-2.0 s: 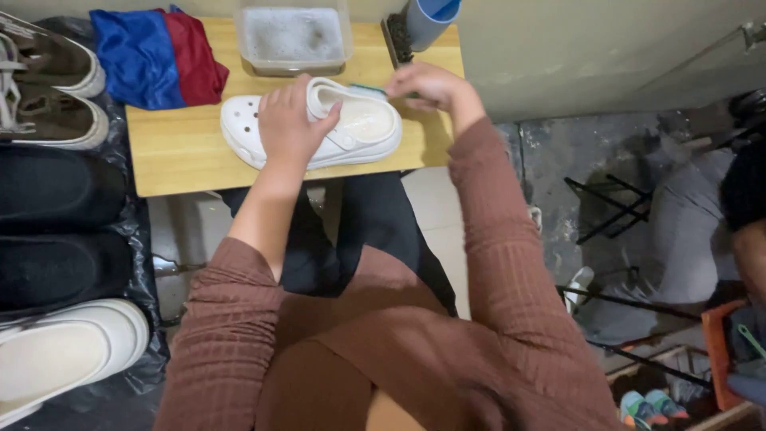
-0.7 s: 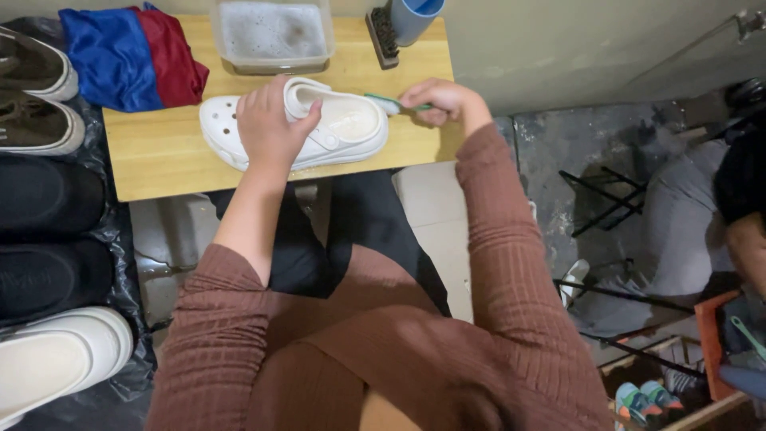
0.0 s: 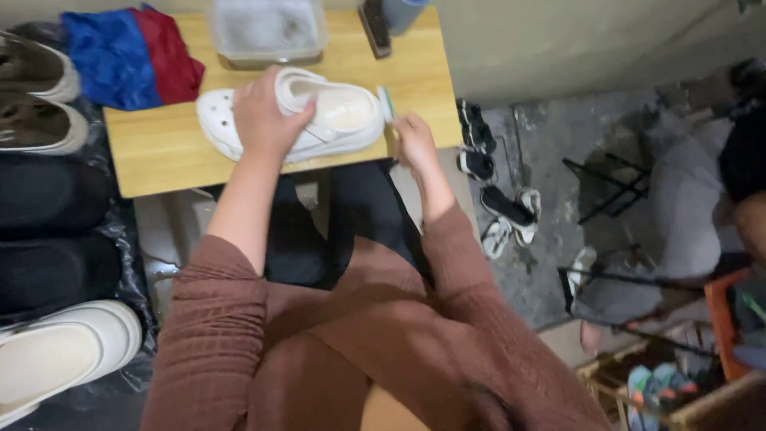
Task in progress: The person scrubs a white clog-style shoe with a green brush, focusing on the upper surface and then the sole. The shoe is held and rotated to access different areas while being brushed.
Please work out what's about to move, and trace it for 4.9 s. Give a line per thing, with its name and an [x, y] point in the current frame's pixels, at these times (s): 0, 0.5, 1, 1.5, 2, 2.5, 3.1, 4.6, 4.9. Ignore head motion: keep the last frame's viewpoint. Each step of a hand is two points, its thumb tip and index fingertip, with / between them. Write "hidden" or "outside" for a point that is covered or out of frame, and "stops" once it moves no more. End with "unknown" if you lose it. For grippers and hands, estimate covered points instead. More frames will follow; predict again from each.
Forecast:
white clog shoe: [293, 119] [309, 115] [308, 113] [297, 113] [280, 119] [288, 127] [288, 134] [291, 139] [288, 126]
green scrub brush: [385, 105] [391, 97] [387, 130] [436, 117] [379, 85] [348, 94] [336, 123] [360, 128] [310, 116]
left hand: [313, 97]/[281, 69] [320, 96]/[289, 69] [322, 106]/[291, 68] [311, 142]/[293, 76] [274, 143]/[294, 129] [287, 155]/[298, 141] [289, 167]/[302, 151] [325, 190]/[306, 159] [327, 176]/[309, 143]
right hand: [396, 120]/[401, 133] [397, 113]/[394, 119] [381, 149]/[379, 153] [430, 144]/[427, 141] [393, 107]/[388, 106] [355, 127]/[359, 113] [354, 138]/[351, 133] [385, 135]/[381, 131] [331, 134]/[328, 129]

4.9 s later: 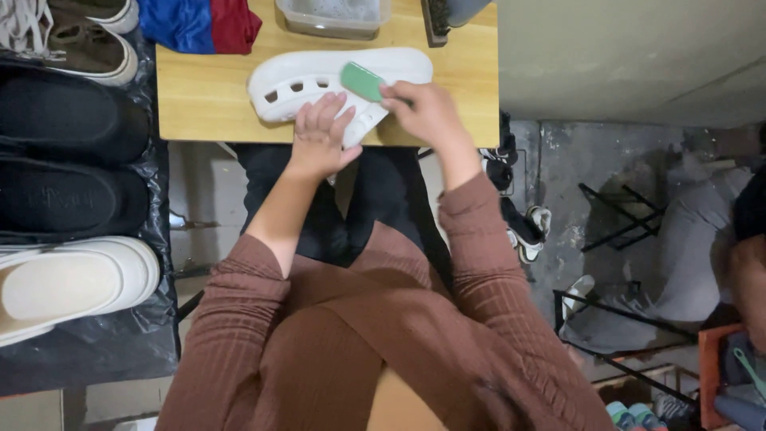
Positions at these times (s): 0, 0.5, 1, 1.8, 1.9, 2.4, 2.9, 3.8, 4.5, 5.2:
green scrub brush: [363, 81] [390, 92] [403, 97] [360, 88] [393, 91] [402, 87] [284, 78] [252, 82] outside outside
left hand: [363, 147]/[353, 110] [361, 144]/[354, 109] [350, 135]/[348, 110] [347, 135]/[351, 110] [349, 137]/[353, 108] [341, 144]/[322, 120] [296, 116]/[257, 53] [286, 98]/[250, 59] [291, 111]/[253, 58] [299, 110]/[263, 52]
right hand: [380, 104]/[378, 99] [411, 108]/[410, 102] [426, 109]/[424, 104] [391, 95]/[381, 90] [423, 97]/[412, 93] [431, 98]/[421, 93] [320, 95]/[307, 91] [284, 113]/[274, 94] [355, 7]/[380, 10] [433, 5]/[425, 11]

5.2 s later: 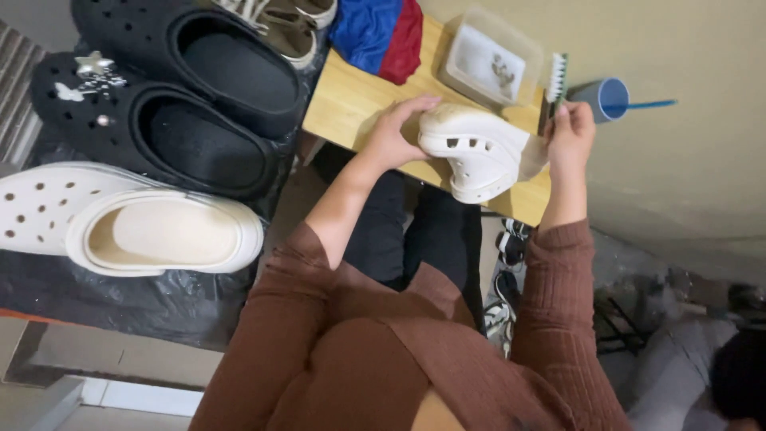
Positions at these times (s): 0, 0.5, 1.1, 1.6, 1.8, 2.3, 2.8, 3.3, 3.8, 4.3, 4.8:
white clog shoe: [479, 150] [482, 143] [493, 148] [490, 141] [498, 146] [500, 146] [506, 144] [497, 138] [524, 122] [510, 133] [517, 144]
green scrub brush: [558, 79] [571, 67] [515, 118] [514, 120] [525, 124] [508, 109] [532, 123] [532, 113] [529, 127] [571, 107] [586, 111]
left hand: [439, 158]/[436, 105] [456, 156]/[471, 107] [493, 160]/[513, 99] [477, 145]/[498, 92] [486, 153]/[509, 102] [493, 143]/[520, 96] [498, 148]/[525, 96] [484, 146]/[503, 92] [527, 142]/[511, 107] [522, 151]/[528, 109] [511, 161]/[524, 117]
right hand: [566, 108]/[558, 111] [588, 94]/[592, 116] [540, 134]/[548, 152] [544, 131]/[551, 146] [555, 130]/[564, 146] [549, 116]/[553, 140] [561, 134]/[574, 151] [552, 137]/[561, 155] [539, 167]/[540, 166] [570, 159]/[572, 144] [586, 145]/[577, 170]

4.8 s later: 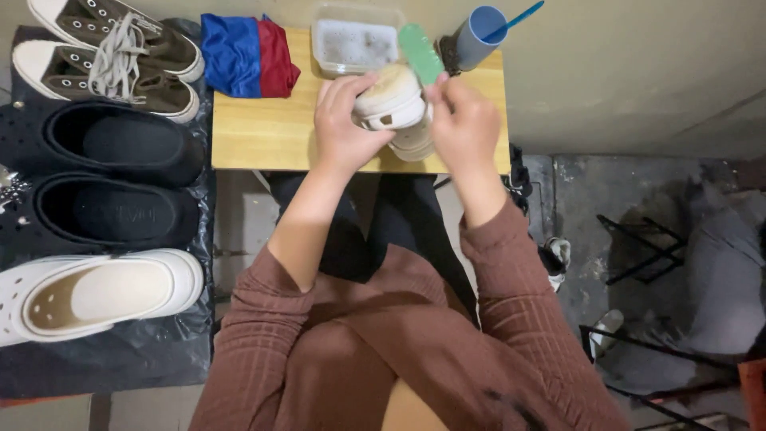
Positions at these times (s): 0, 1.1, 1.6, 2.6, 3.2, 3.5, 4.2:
white clog shoe: [395, 108] [384, 85] [387, 106] [376, 101] [386, 104] [385, 99] [362, 96]
green scrub brush: [420, 55] [395, 87] [393, 48] [390, 72] [395, 48] [394, 36] [366, 63]
left hand: [388, 125]/[374, 81] [404, 129]/[359, 56] [414, 142]/[372, 70] [394, 136]/[355, 67] [407, 140]/[369, 69] [407, 139]/[367, 65] [370, 129]/[333, 66]
right hand: [435, 86]/[443, 112] [416, 123]/[420, 128] [418, 79]/[419, 86] [417, 115]/[410, 119] [424, 84]/[421, 91] [415, 63]/[416, 76] [390, 84]/[392, 97]

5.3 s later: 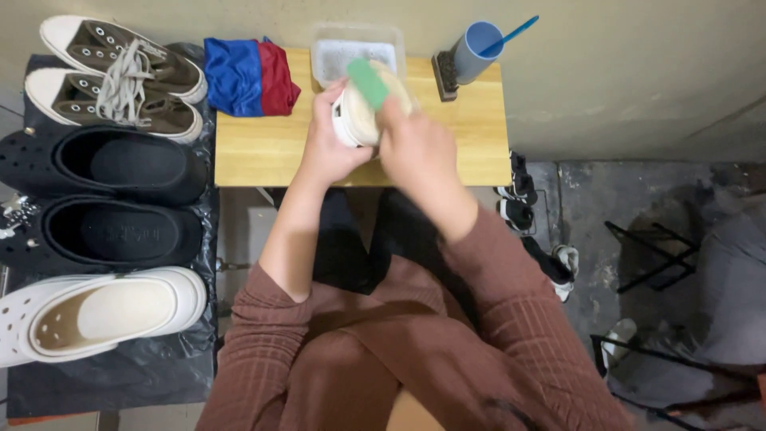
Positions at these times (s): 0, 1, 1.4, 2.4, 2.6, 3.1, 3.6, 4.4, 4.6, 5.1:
white clog shoe: [365, 110] [385, 104] [383, 105] [381, 113] [379, 113] [386, 116] [382, 127] [384, 116] [372, 121] [375, 100]
green scrub brush: [369, 84] [359, 113] [368, 122] [392, 53] [370, 95] [406, 74] [394, 84] [379, 132] [383, 82] [364, 106]
left hand: [376, 145]/[341, 85] [392, 145]/[347, 81] [390, 147]/[347, 81] [389, 155]/[359, 93] [378, 154]/[344, 99] [384, 158]/[355, 92] [381, 161]/[361, 98] [374, 163]/[358, 97] [384, 154]/[353, 90] [372, 146]/[338, 82]
right hand: [387, 126]/[390, 119] [385, 161]/[385, 147] [405, 152]/[400, 138] [398, 84]/[402, 90] [387, 130]/[389, 136] [421, 92]/[425, 104] [410, 111]/[415, 122] [409, 167]/[405, 156] [408, 108]/[409, 119] [394, 144]/[391, 127]

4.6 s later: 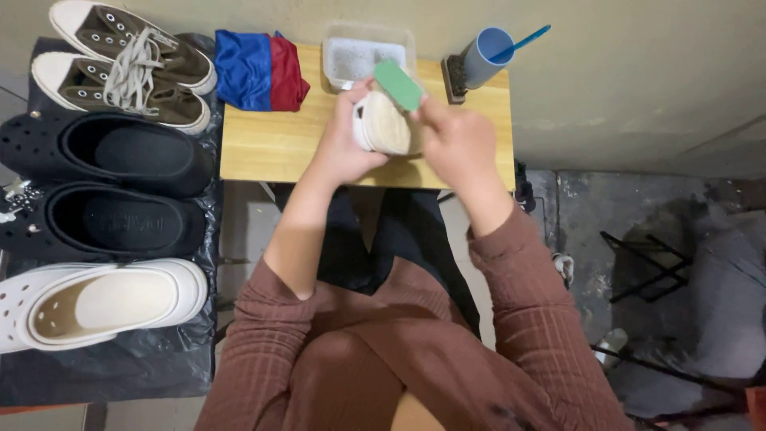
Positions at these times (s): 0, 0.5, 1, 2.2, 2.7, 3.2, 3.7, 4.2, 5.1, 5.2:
white clog shoe: [385, 123] [389, 103] [387, 103] [388, 110] [386, 117] [389, 114] [386, 114] [395, 108] [395, 94] [401, 103]
green scrub brush: [399, 86] [379, 108] [394, 132] [390, 139] [433, 130] [406, 140] [395, 141] [372, 130] [376, 91] [380, 114]
left hand: [395, 156]/[368, 92] [384, 147]/[354, 83] [382, 143]/[344, 81] [375, 149]/[333, 103] [381, 154]/[336, 114] [386, 146]/[344, 100] [388, 147]/[348, 101] [395, 157]/[357, 102] [404, 140]/[368, 97] [405, 146]/[366, 100]
right hand: [422, 112]/[422, 123] [406, 147]/[404, 130] [420, 169]/[414, 149] [395, 164]/[394, 171] [431, 154]/[428, 157] [410, 170]/[408, 178] [431, 165]/[424, 158] [392, 165]/[402, 157] [397, 117]/[402, 121] [402, 152]/[407, 153]

